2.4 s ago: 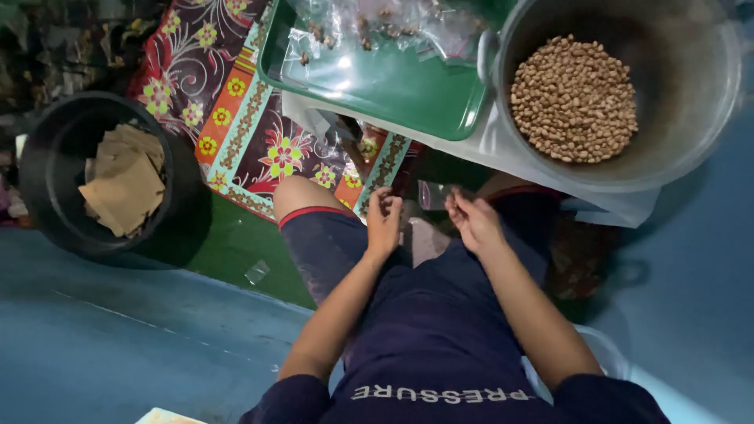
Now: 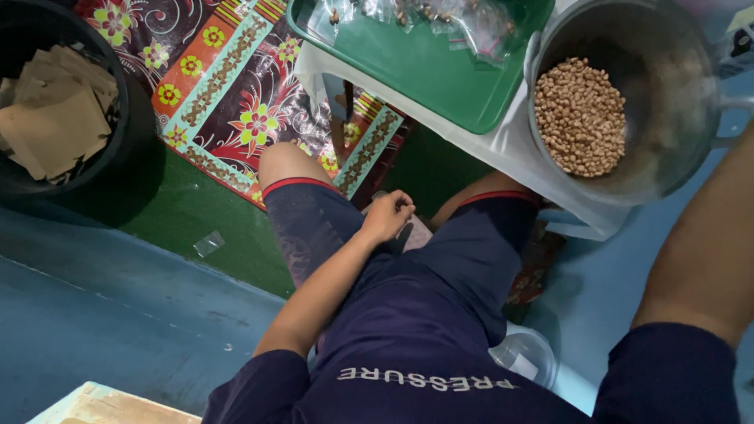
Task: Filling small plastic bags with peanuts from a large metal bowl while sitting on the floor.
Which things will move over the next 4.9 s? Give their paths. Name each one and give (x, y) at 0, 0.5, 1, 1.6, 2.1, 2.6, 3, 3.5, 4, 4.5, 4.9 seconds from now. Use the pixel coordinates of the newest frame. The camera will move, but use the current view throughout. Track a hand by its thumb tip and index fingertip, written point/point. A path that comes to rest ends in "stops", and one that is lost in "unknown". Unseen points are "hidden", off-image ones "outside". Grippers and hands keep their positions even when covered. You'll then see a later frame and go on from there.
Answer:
small clear plastic bag: hidden hidden (403, 7) (431, 29) (413, 181) (414, 197) (414, 190) (415, 186) (403, 189) (403, 192) (412, 195)
left hand: (412, 207)/(411, 205) (410, 207)/(410, 208) (410, 205)/(409, 205) (411, 206)/(410, 207) (385, 174)/(417, 190) (412, 197)/(408, 197) (406, 192)/(400, 187) (402, 191)/(401, 190) (412, 200)/(408, 198) (417, 207)/(410, 204) (417, 200)/(411, 200)

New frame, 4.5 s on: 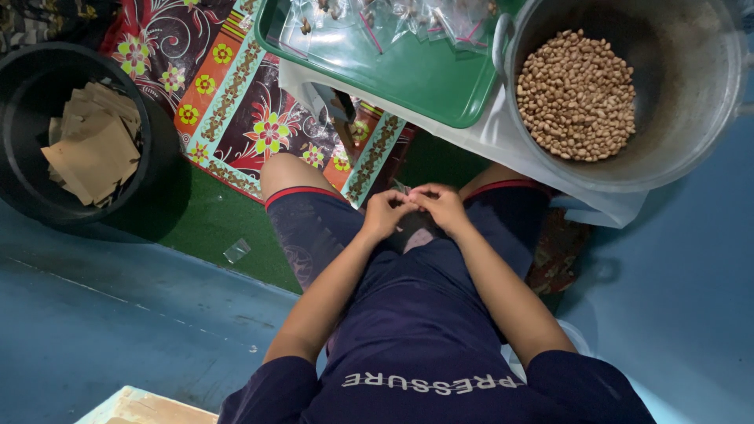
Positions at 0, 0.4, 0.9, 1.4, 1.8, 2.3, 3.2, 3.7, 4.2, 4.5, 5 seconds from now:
small clear plastic bag: (402, 192) (411, 194) (407, 200) (406, 198) (404, 195) (413, 193) (554, 149) hidden hidden hidden hidden
left hand: (416, 206)/(410, 203) (416, 198)/(410, 199) (407, 201)/(407, 207) (401, 199)/(400, 200) (398, 203)/(401, 196) (403, 189)/(402, 182) (398, 190)/(399, 191) (400, 190)/(401, 190) (402, 194)/(404, 191) (395, 183)/(396, 179) (401, 44)/(368, 8)
right hand: (410, 195)/(411, 189) (415, 190)/(413, 187) (412, 202)/(412, 197) (412, 203)/(413, 198) (408, 199)/(413, 186) (419, 181)/(420, 180) (613, 164)/(619, 167) unknown

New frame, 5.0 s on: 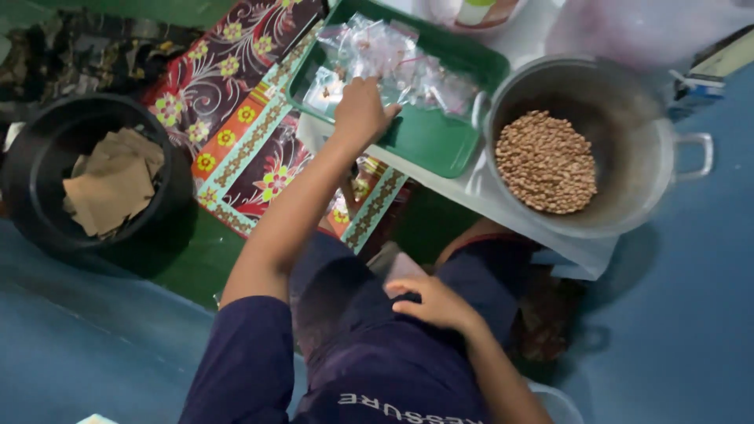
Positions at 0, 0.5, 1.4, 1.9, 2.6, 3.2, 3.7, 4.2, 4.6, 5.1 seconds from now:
small clear plastic bag: (368, 80) (384, 83) (426, 260) (444, 256) (442, 272) (439, 266) (429, 262) (472, 252) (624, 173) (591, 119)
left hand: (401, 106)/(376, 78) (387, 114)/(383, 108) (420, 271)/(420, 243) (426, 257)/(429, 246) (443, 283)/(447, 264) (432, 266)/(437, 255) (416, 256)/(420, 249) (418, 240)/(412, 223) (388, 227)/(385, 214) (389, 221)/(385, 214)
right hand: (395, 306)/(387, 288) (419, 304)/(416, 283) (441, 273)/(443, 265) (460, 267)/(465, 256) (439, 281)/(446, 276) (443, 272)/(445, 267) (440, 269)/(440, 243) (505, 257)/(507, 249) (684, 202)/(685, 199) (629, 111)/(625, 102)

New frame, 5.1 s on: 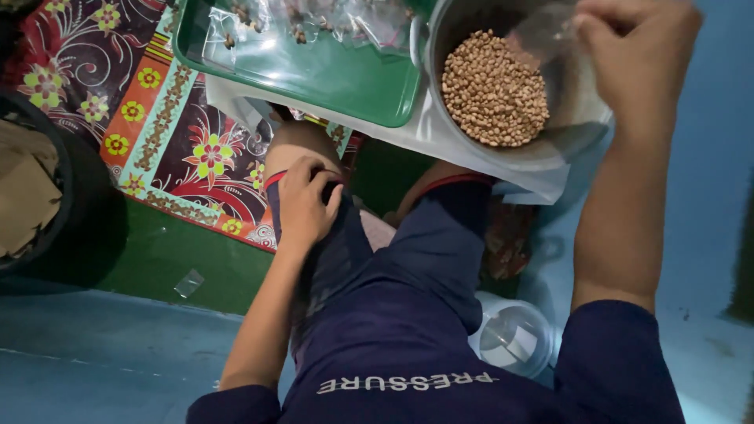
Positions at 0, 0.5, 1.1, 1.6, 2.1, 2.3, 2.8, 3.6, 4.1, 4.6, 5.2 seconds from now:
small clear plastic bag: hidden hidden hidden (253, 10) (389, 206) (382, 210) (389, 237) (390, 211) (390, 214) (385, 216) (391, 226)
left hand: (341, 185)/(336, 178) (339, 181)/(334, 177) (258, 11)/outside outside (380, 219)/(376, 203) (378, 217)/(375, 198) (388, 234)/(392, 231) (394, 232)/(393, 230) (390, 220)/(385, 226) (379, 221)/(379, 211) (382, 230)/(387, 219)
right hand: (582, 20)/(577, 10) outside (399, 265)/(386, 241) (406, 243)/(399, 231) (399, 210)/(396, 205) (399, 208)/(401, 200) (395, 236)/(392, 229) (396, 222)/(396, 218) (395, 222)/(395, 218) (394, 226)/(396, 223) (400, 218)/(403, 197)

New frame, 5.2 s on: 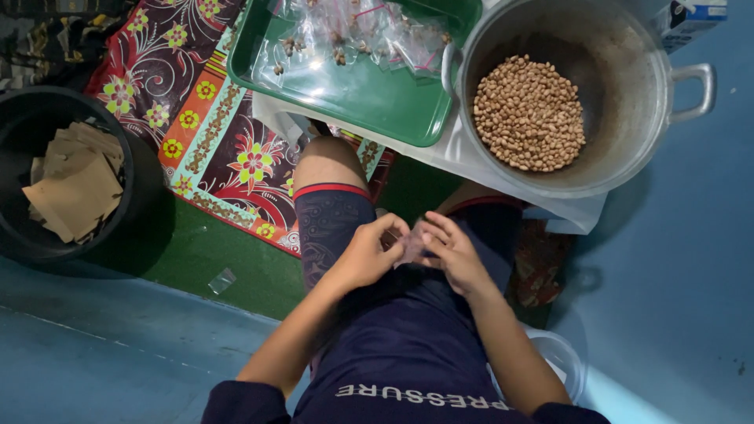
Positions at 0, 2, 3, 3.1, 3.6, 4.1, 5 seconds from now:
small clear plastic bag: hidden hidden hidden hidden (356, 59) (393, 239) (400, 207)
left hand: (402, 247)/(408, 236) (364, 197)/(357, 188) (365, 40)/(374, 27) (367, 35)/(371, 33) (362, 63)/(351, 63) (399, 241)/(398, 230) (390, 214)/(386, 207)

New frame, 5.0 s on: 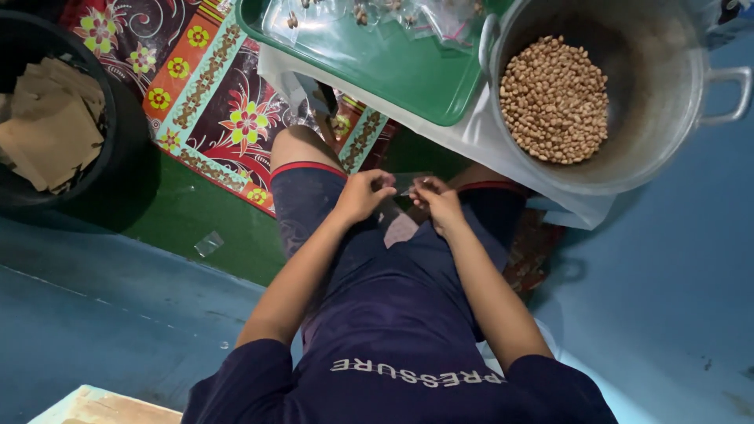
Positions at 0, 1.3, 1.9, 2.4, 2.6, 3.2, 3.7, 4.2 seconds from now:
left hand: (395, 191)/(392, 183) (392, 187)/(393, 182) (397, 200)/(397, 199) (401, 206)/(398, 202) (401, 203)/(398, 199) (393, 198)/(391, 198) (388, 190)/(391, 185) (388, 179)/(390, 171)
right hand: (415, 185)/(418, 182) (407, 189)/(410, 180) (396, 201)/(400, 192) (401, 197)/(401, 193) (402, 195)/(402, 191) (403, 205)/(408, 206) (406, 184)/(415, 172) (418, 184)/(422, 178)

